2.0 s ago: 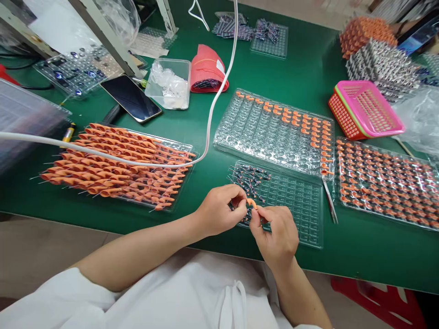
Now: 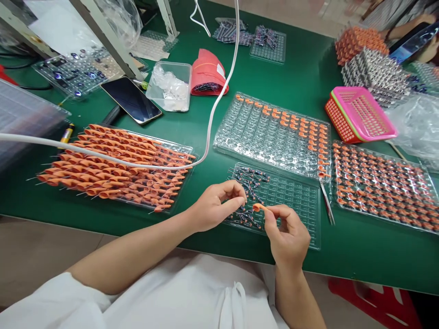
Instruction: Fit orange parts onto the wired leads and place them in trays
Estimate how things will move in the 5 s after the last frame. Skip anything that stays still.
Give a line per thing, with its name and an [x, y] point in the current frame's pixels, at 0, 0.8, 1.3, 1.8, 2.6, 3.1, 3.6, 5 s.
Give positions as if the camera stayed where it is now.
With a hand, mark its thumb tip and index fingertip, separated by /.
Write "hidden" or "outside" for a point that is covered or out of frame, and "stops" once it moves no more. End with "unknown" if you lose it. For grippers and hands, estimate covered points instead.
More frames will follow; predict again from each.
left hand: [245, 202]/[246, 204] [253, 214]/[258, 208] [251, 214]/[261, 210] [251, 215]/[261, 210] [251, 214]/[261, 211] [252, 216]/[260, 211] [252, 214]/[259, 207] [244, 203]/[247, 203]
right hand: [268, 211]/[267, 214] [263, 219]/[263, 215] [262, 219]/[261, 213] [262, 219]/[260, 213] [261, 221]/[259, 214] [262, 220]/[260, 213] [263, 219]/[263, 210] [266, 213]/[264, 216]

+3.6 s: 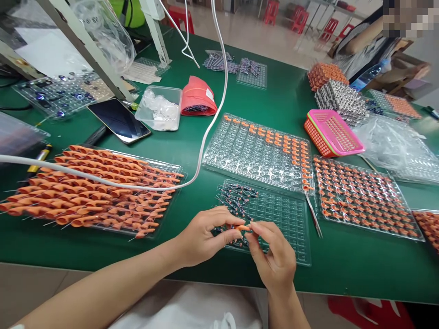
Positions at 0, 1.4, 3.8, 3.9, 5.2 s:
left hand: [240, 234]/[247, 226] [231, 222]/[234, 222] [101, 199]/[96, 197] [105, 198]/[101, 193] [289, 191]/[293, 192]
right hand: [252, 237]/[251, 228] [254, 231]/[252, 234] [247, 242]/[244, 236] [247, 243]/[244, 238] [254, 246]/[246, 241]

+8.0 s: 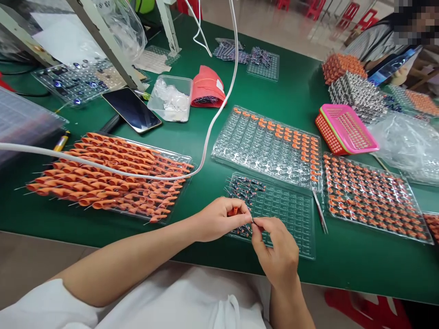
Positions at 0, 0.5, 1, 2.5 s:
orange cone part: [235, 211] [236, 212] [236, 218] [245, 209]
dark wired lead: [253, 222] [254, 223] [255, 223] [268, 217]
left hand: [255, 218]/[247, 225] [254, 221]/[247, 225] [249, 221]/[246, 229] [250, 213]/[257, 206]
right hand: [256, 229]/[254, 223] [260, 226]/[256, 226] [261, 227]/[257, 227] [271, 223]/[270, 218]

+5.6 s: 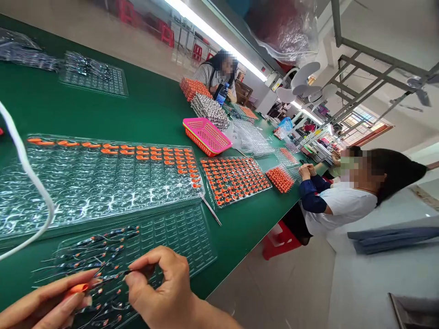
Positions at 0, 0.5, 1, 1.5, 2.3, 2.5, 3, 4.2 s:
orange cone part: hidden hidden hidden [47, 310] outside outside outside hidden
dark wired lead: [123, 273] [115, 281] [122, 275] [100, 292] [93, 299] [96, 300] [112, 287] [114, 285]
right hand: [130, 280]/[128, 273] [123, 286]/[120, 279] [143, 277]/[130, 274] [124, 291]/[92, 297] [113, 295]/[102, 300] [118, 291]/[109, 296] [127, 281]/[122, 284] [126, 283]/[120, 286]

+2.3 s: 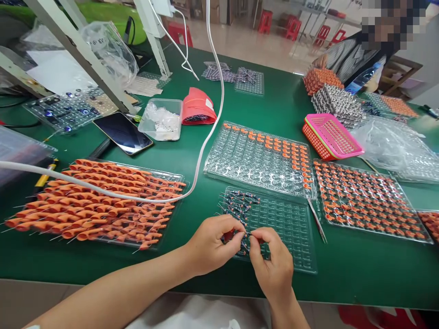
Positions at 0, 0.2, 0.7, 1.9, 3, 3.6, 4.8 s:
orange cone part: [225, 238] [225, 237] [226, 235] hidden [241, 228] [244, 233] [249, 232]
left hand: [241, 235]/[244, 240] [240, 233]/[242, 240] [238, 231]/[240, 238] [238, 235]/[254, 224] [240, 233]/[252, 218] [242, 237]/[256, 220] [245, 234]/[248, 229]

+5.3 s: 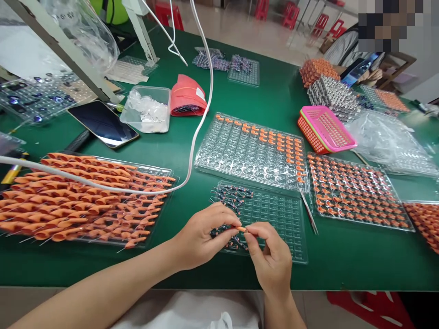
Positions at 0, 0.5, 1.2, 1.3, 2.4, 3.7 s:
left hand: [237, 228]/[245, 228] [237, 230]/[246, 228] [238, 230]/[245, 229] [238, 231]/[247, 228] [241, 239]/[247, 232] [244, 240]/[246, 227]

